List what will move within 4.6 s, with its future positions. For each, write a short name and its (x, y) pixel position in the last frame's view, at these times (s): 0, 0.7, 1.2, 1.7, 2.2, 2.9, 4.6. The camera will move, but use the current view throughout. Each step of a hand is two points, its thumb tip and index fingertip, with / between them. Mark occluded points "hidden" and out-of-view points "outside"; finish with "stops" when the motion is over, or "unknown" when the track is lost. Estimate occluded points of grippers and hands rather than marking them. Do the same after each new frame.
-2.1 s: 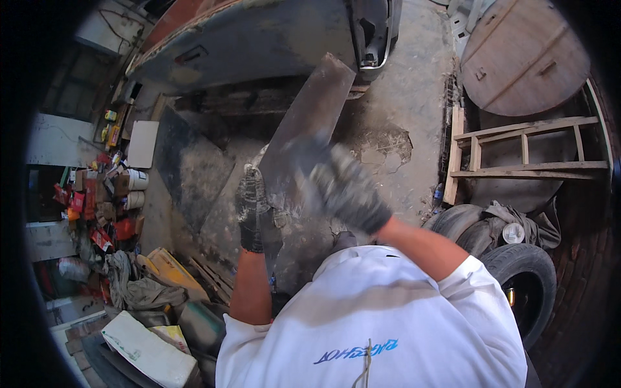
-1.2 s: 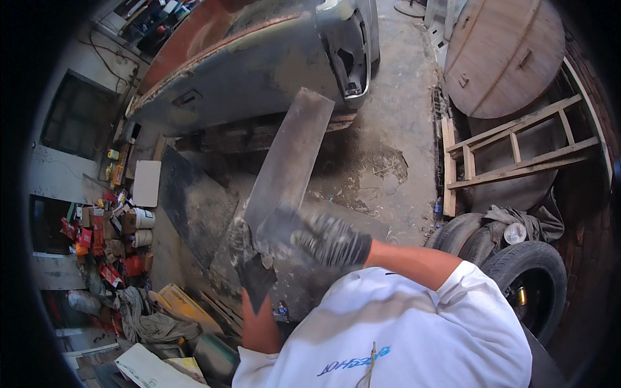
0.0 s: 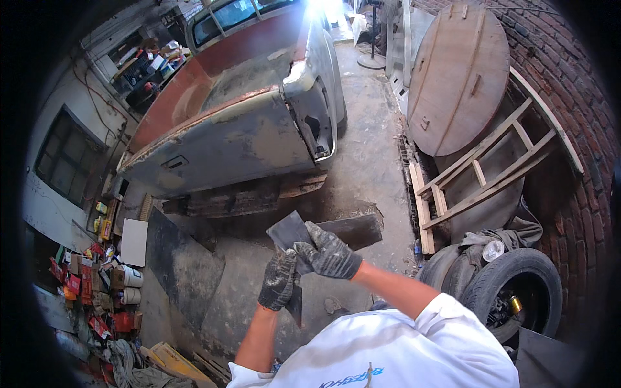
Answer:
long metal scraper blade: (340, 235) (326, 246) (309, 247) (297, 244) (286, 228) (283, 236) (292, 252)
small rectangular metal scraper: (293, 239) (279, 239) (278, 244) (302, 252) (293, 266) (308, 223) (297, 221)
small rectangular metal scraper: (294, 303) (291, 315) (289, 311) (250, 313) (265, 310) (256, 326) (268, 319)
left hand: (295, 259)/(297, 258) (289, 262)/(294, 266) (288, 265)/(288, 257) (240, 264)/(257, 259) (241, 257)/(251, 252) (242, 269)/(241, 256) (249, 266)/(264, 261)
right hand: (309, 242)/(310, 224) (296, 250)/(295, 231) (292, 254)/(289, 233) (309, 253)/(303, 245) (305, 256)/(305, 243) (313, 225)/(308, 218) (299, 241)/(297, 225)

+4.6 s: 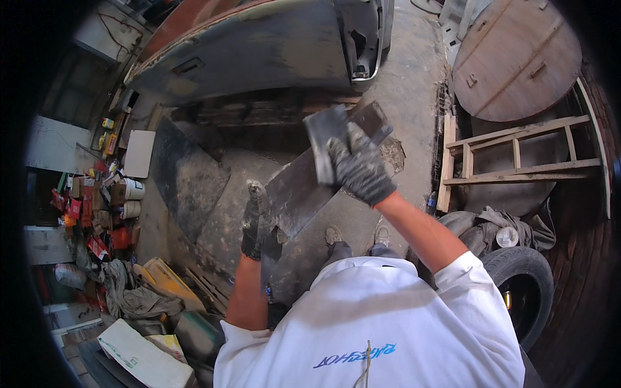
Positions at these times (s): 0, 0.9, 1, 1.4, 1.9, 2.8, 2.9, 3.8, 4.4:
long metal scraper blade: (312, 177) (343, 218) (346, 214) (354, 231) (382, 180) (320, 129) (323, 125) (330, 124) (323, 107)
small rectangular metal scraper: (328, 141) (284, 160) (298, 155) (286, 183) (336, 167) (446, 200) (443, 203) (412, 181) (391, 90)
small rectangular metal scraper: (271, 252) (289, 270) (291, 270) (286, 275) (303, 242) hidden hidden hidden (341, 118)
left hand: (258, 187)/(277, 182) (297, 205)/(299, 191) (299, 204)/(305, 193) (310, 221)/(316, 200) (313, 171)/(322, 170) (289, 134)/(292, 136) (290, 127)/(292, 130) (290, 122)/(282, 121) (337, 119)/(338, 116)
right hand: (325, 165)/(326, 146) (305, 159)/(305, 140) (306, 164)/(306, 144) (301, 191)/(303, 158) (345, 168)/(355, 153) (444, 198)/(447, 199) (440, 205)/(443, 203) (407, 180)/(417, 180) (387, 93)/(388, 92)

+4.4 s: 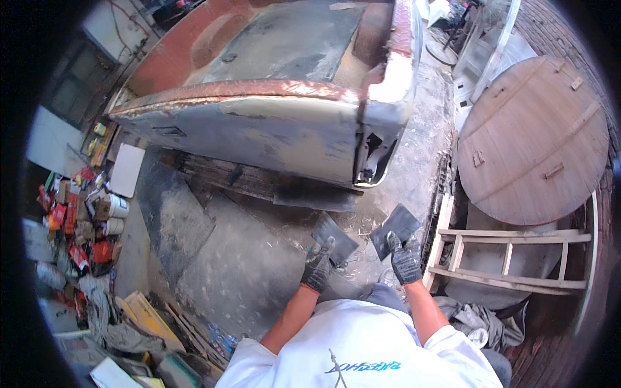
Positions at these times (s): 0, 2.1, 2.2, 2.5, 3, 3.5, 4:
small rectangular metal scraper: (395, 231) (451, 226) (445, 238) (486, 204) (499, 166) (489, 94) (481, 58)
small rectangular metal scraper: (334, 240) (458, 230) (446, 219) (440, 208) (477, 158) (469, 81) (468, 55)
left hand: (330, 242)/(331, 234) (463, 238)/(458, 233) (445, 221)/(441, 219) (439, 212)/(433, 202) (475, 164)/(473, 154) (478, 86)/(468, 81) (473, 58)/(466, 54)
right hand: (390, 236)/(391, 231) (451, 230)/(447, 213) (447, 244)/(444, 229) (487, 209)/(484, 200) (492, 177)/(494, 164) (480, 102)/(481, 89) (479, 63)/(475, 58)

